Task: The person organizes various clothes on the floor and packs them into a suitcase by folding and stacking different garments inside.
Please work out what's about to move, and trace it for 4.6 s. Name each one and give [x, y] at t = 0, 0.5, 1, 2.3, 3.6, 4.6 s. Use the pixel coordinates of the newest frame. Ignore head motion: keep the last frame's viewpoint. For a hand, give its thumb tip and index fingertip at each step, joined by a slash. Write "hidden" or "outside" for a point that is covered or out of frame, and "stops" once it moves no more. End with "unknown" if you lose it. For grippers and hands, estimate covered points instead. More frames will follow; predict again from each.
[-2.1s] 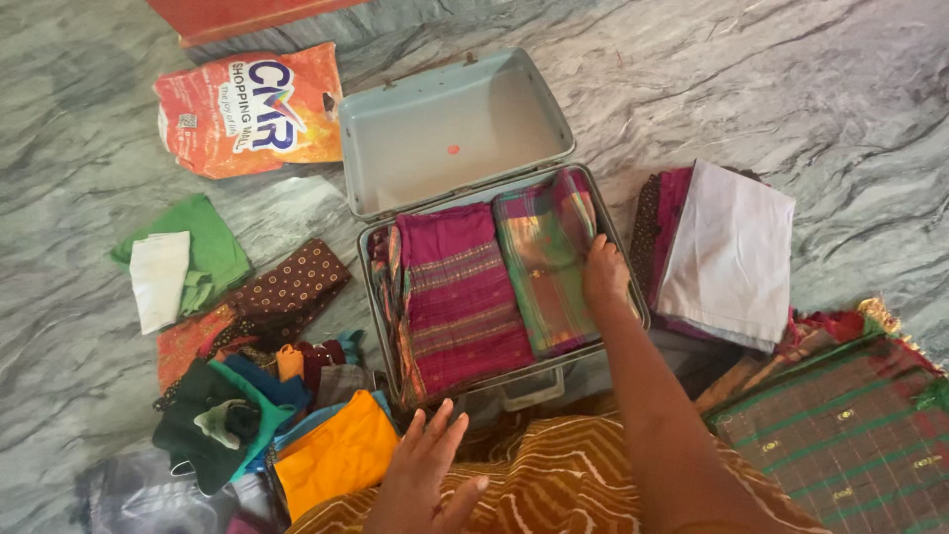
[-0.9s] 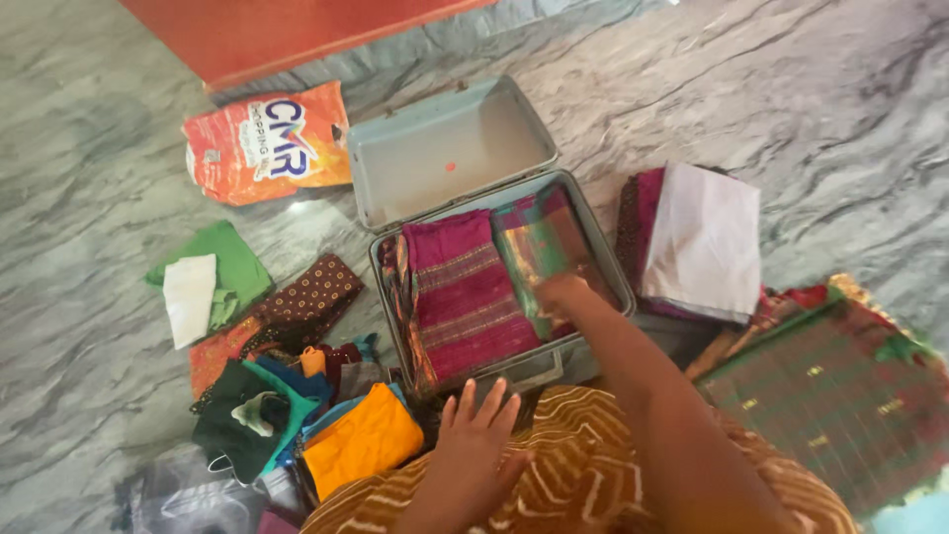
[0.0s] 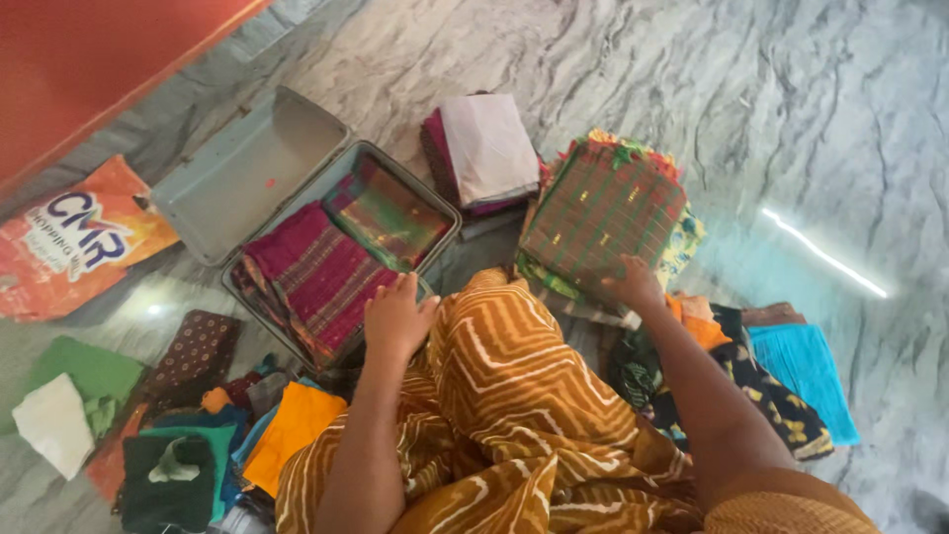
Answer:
brown checked saree with green and gold border: [601, 220] [601, 220] [606, 209] [464, 392] [597, 420] [532, 496]
left hand: [435, 300]/[409, 273] [435, 300]/[409, 273] [433, 294]/[406, 266] [370, 499]/[347, 478] outside/[445, 511] outside
right hand: [600, 282]/[620, 249] [599, 300]/[600, 263] [648, 227]/[639, 208] [622, 343]/[596, 329] [711, 382]/[702, 356] [641, 488]/[585, 481]

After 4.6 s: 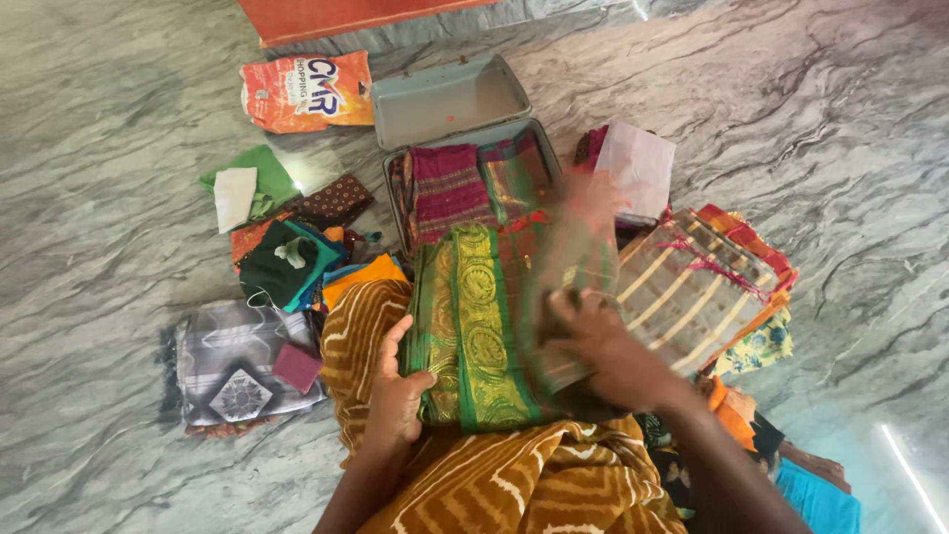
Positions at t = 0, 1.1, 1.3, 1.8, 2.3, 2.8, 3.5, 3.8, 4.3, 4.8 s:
brown checked saree with green and gold border: [512, 314] [576, 295] [581, 298] [600, 284] [579, 306] [583, 296] [584, 294] [575, 233] [503, 129] [516, 155]
left hand: [435, 379]/[414, 319] [664, 434]/[672, 362] [661, 409]/[666, 356] [654, 449]/[665, 390] [638, 461]/[656, 394] [622, 453]/[652, 401] [616, 460]/[664, 414] [547, 305]/[564, 284] [486, 249]/[488, 245] [480, 278]/[481, 265]
right hand: [584, 370]/[549, 343] [588, 411]/[591, 378] [593, 450]/[581, 430] [535, 398]/[506, 357] [572, 237]/[568, 210] [627, 290]/[609, 281] [627, 339]/[623, 338] [607, 269]/[619, 244] [520, 161]/[523, 144] [536, 192]/[545, 181]

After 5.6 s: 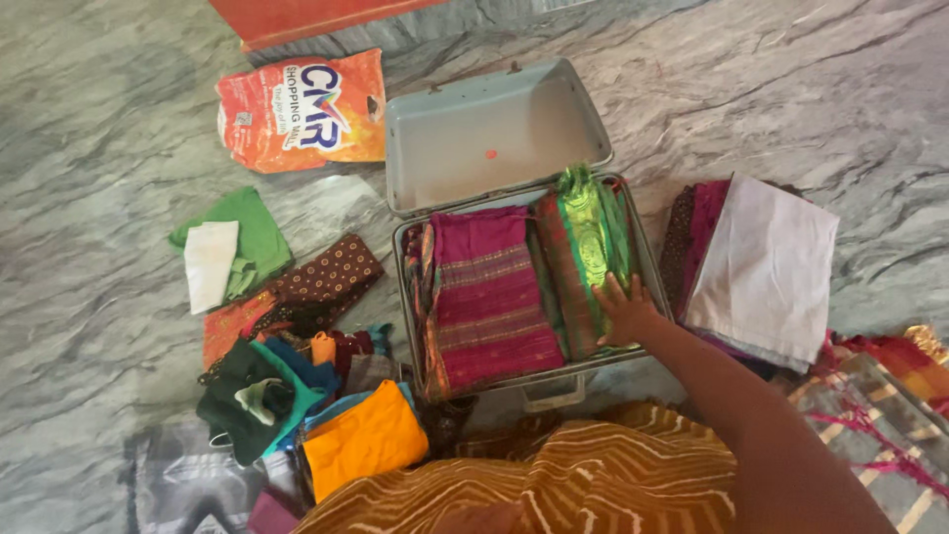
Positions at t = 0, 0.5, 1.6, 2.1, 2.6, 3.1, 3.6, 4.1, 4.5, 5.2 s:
brown checked saree with green and gold border: [587, 264] [578, 281] [588, 252] stops
grey striped saree with pink tassels: [875, 438] [875, 438] [875, 438] [875, 438] [875, 438] [837, 463] [843, 482] [829, 466] [835, 463] [858, 443]
left hand: [521, 531]/[520, 486] [514, 533]/[511, 492] outside/[624, 488] outside/[642, 495] outside/[633, 496] outside/[622, 486] outside/[616, 478] outside/[620, 477] stops
right hand: [598, 346]/[592, 286] [555, 242]/[563, 204] [677, 441]/[706, 404] [712, 514]/[761, 473] [758, 511]/[768, 460] [863, 515]/[849, 480] [758, 519]/[770, 471] outside [840, 522]/outside [909, 428]/[933, 410]

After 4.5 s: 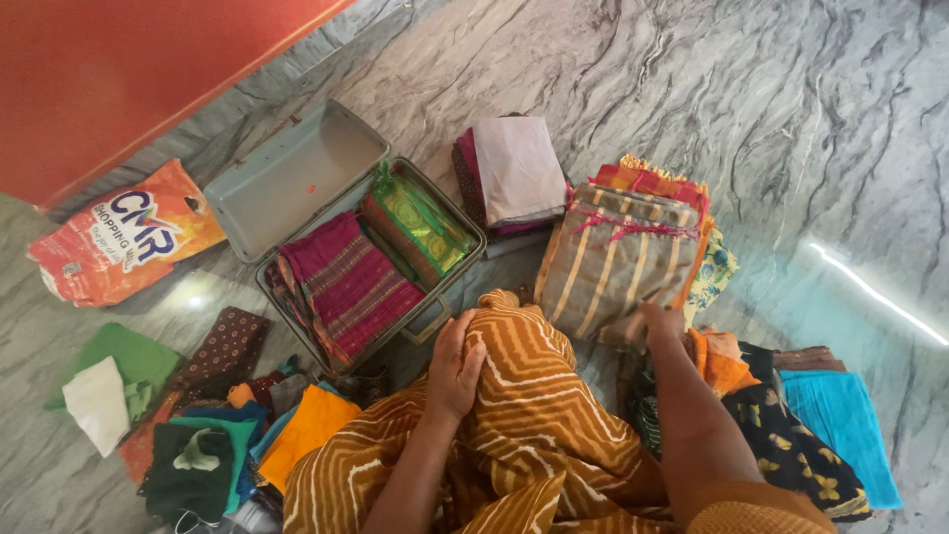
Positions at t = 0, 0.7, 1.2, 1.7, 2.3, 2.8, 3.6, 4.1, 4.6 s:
grey striped saree with pink tassels: [620, 264] [609, 238] [492, 395] [546, 491] [566, 467] [558, 443] [539, 450] [547, 444] [553, 437]
left hand: [478, 344]/[468, 313] [482, 345]/[468, 316] [467, 464]/[403, 488] outside [479, 525]/[475, 470] [557, 464]/[517, 417] [527, 532]/[524, 474] outside/[501, 474] [460, 449]/[476, 386]
right hand: [637, 294]/[652, 300] [615, 210]/[622, 195] [610, 425]/[599, 400] outside/[660, 531] [683, 407]/[636, 386] [597, 401]/[577, 354] [638, 519]/[622, 418] [672, 457]/[658, 398] [619, 372]/[597, 334]

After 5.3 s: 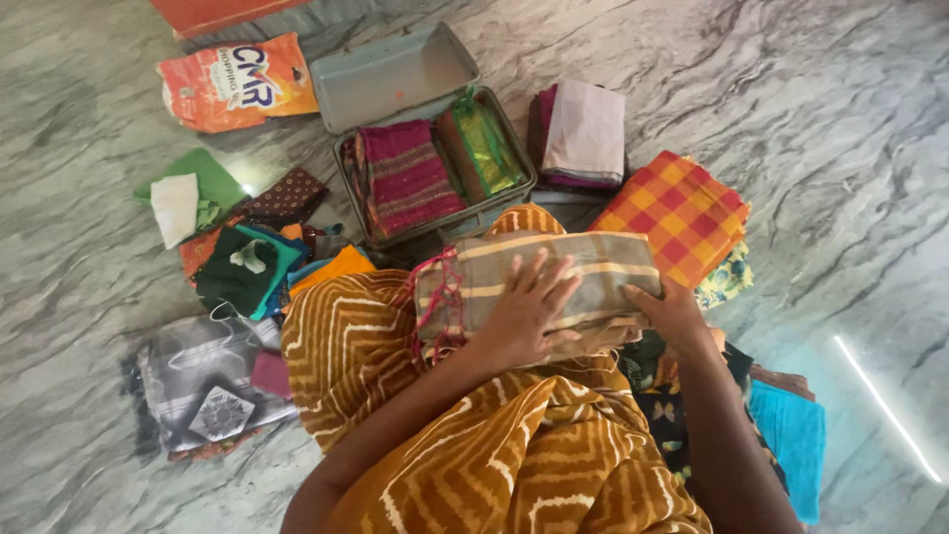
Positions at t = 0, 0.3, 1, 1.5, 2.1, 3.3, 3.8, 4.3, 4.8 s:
grey striped saree with pink tassels: [534, 294] [543, 291] [538, 295] [535, 302] [553, 313] [469, 132] [461, 144] stops
left hand: [578, 336]/[577, 271] [647, 339]/[644, 249] [614, 305]/[617, 248] [611, 346]/[631, 311] [565, 320]/[547, 244] [479, 194]/[474, 187] [478, 189]/[461, 185] [490, 212]/[482, 188] [484, 213]/[482, 189]
right hand: [631, 288]/[632, 277] [649, 276]/[646, 260] [631, 294]/[618, 283] [638, 306]/[623, 290] [620, 317]/[617, 283] [449, 82]/[436, 69] [482, 197]/[469, 166] [478, 196]/[470, 168] [496, 207]/[488, 183]

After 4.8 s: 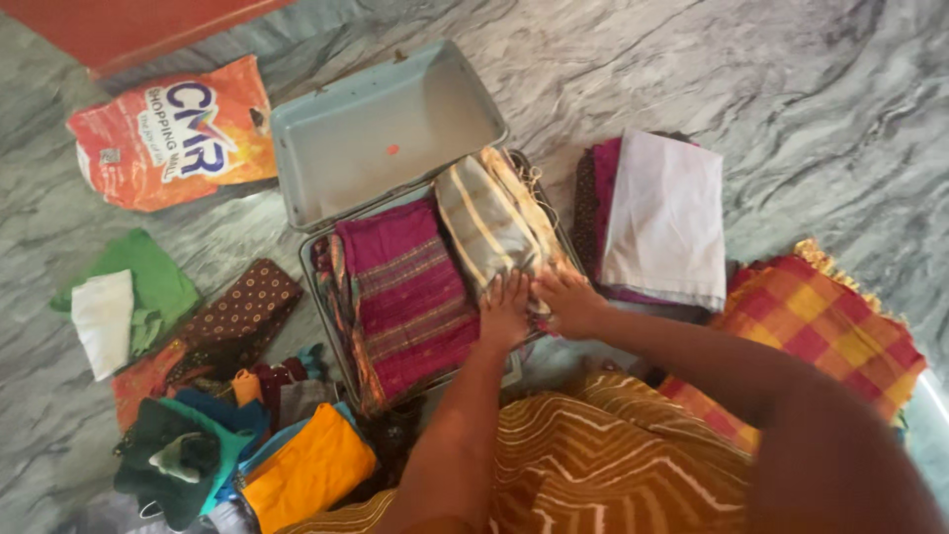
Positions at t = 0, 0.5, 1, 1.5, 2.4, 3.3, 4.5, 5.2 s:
red and yellow checked saree: [816, 334] [816, 334] [816, 334] [816, 334] [795, 353] [876, 395] outside outside
left hand: [528, 310]/[524, 275] [558, 341]/[545, 305] [829, 487]/[814, 446] [746, 417]/[745, 407] [813, 461]/[808, 456] [755, 404]/[745, 385] outside outside
right hand: [548, 324]/[536, 284] [695, 432]/[715, 393] [712, 517]/[746, 480] [703, 477]/[745, 432] [745, 433]/[748, 398] outside outside outside

